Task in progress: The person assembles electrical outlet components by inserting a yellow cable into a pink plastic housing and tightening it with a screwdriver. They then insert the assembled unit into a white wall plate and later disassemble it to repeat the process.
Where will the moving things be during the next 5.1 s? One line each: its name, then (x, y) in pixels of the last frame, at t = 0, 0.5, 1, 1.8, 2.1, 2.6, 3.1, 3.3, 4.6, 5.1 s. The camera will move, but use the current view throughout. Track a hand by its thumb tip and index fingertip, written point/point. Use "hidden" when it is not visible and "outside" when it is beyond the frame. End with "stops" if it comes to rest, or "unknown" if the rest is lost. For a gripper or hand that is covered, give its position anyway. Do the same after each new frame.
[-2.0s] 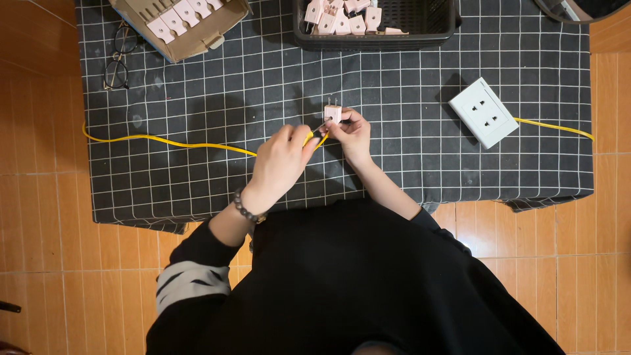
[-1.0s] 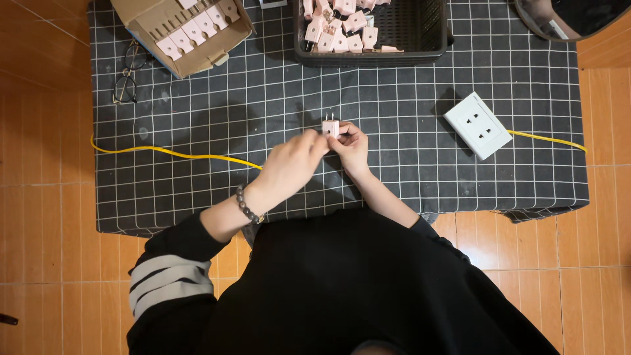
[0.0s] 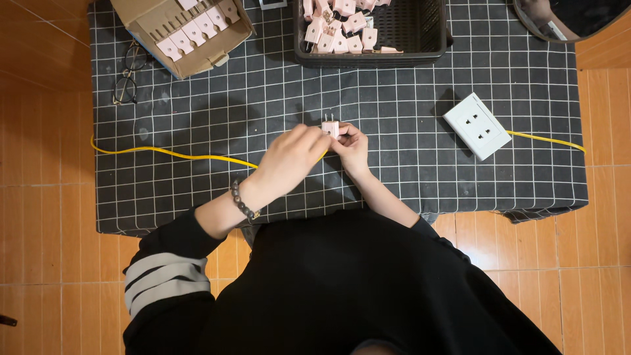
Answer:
pink plug with yellow cable: (330, 129) (329, 130) (330, 131) (333, 129) (332, 129) (331, 128) (331, 130) (331, 130) (334, 156) (330, 155)
yellow-handled screwdriver: hidden hidden hidden (320, 136) (318, 136) (315, 136) (311, 136) (315, 136) (264, 110) (264, 110)
white socket box with yellow cable: (477, 126) (477, 126) (477, 126) (477, 126) (477, 126) (477, 126) (477, 126) (477, 126) (477, 126) (460, 120)
left hand: (323, 146)/(326, 139) (318, 141)/(312, 133) (330, 153)/(325, 147) (325, 145)/(320, 123) (329, 150)/(330, 140) (321, 134)/(308, 116) (325, 140)/(319, 132) (309, 141)/(311, 143) (332, 167)/(332, 153) (330, 165)/(330, 154)
right hand: (322, 130)/(330, 128) (320, 130)/(326, 129) (321, 131)/(328, 128) (323, 125)/(328, 125) (322, 127)/(329, 126) (320, 126)/(325, 124) (319, 130)/(324, 128) (322, 130)/(326, 128) (349, 143)/(360, 128) (442, 136)/(475, 92)

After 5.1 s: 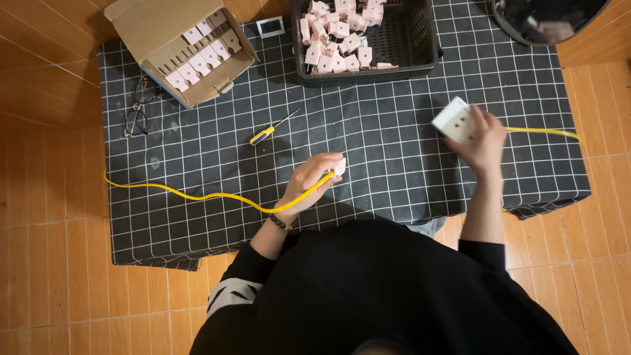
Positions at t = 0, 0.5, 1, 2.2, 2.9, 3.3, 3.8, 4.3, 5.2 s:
pink plug with yellow cable: (339, 167) (331, 145) stops
white socket box with yellow cable: (459, 123) (345, 147) stops
left hand: (340, 177)/(340, 166) (335, 149)/(334, 132) (339, 147)/(341, 127) (343, 163)/(327, 121) (343, 162)/(333, 125) (342, 163)/(331, 125) (342, 162)/(325, 120) (341, 161)/(323, 120) (343, 162)/(332, 125)
right hand: (442, 140)/(470, 97) (338, 168)/(329, 127) (333, 166)/(339, 123) (343, 170)/(352, 121) (342, 169)/(349, 124) (342, 170)/(351, 122) stops

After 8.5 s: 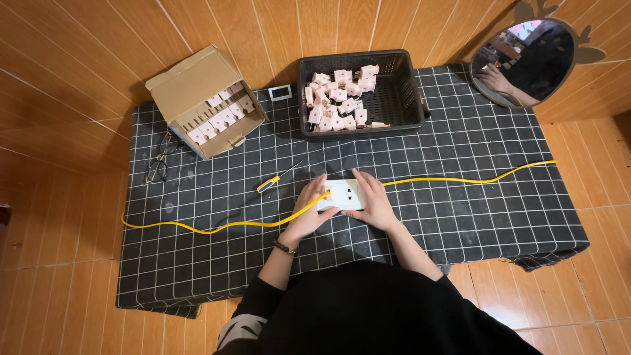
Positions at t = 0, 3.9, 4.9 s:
white socket box with yellow cable: (340, 195) (340, 182) (340, 182)
left hand: (340, 208)/(326, 171) (113, 170)/(150, 153) (214, 186)/(234, 189)

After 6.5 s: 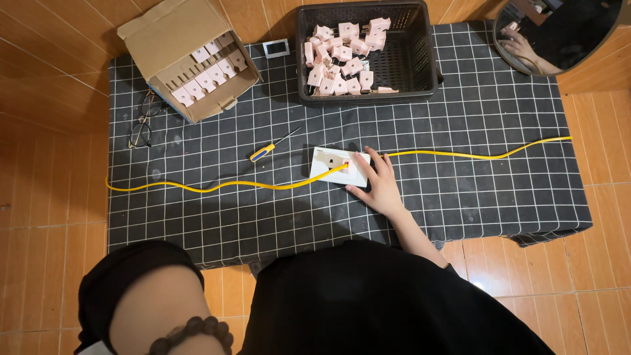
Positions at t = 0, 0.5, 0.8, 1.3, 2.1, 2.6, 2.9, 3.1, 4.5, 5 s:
left hand: (165, 338)/(182, 334) (275, 329)/(265, 320) (317, 225)/(319, 212) (342, 184)/(332, 141) (343, 181)/(330, 143) (344, 181)/(334, 146) (343, 182)/(330, 144) (343, 182)/(332, 146) (343, 183)/(331, 145) (342, 182)/(327, 143)

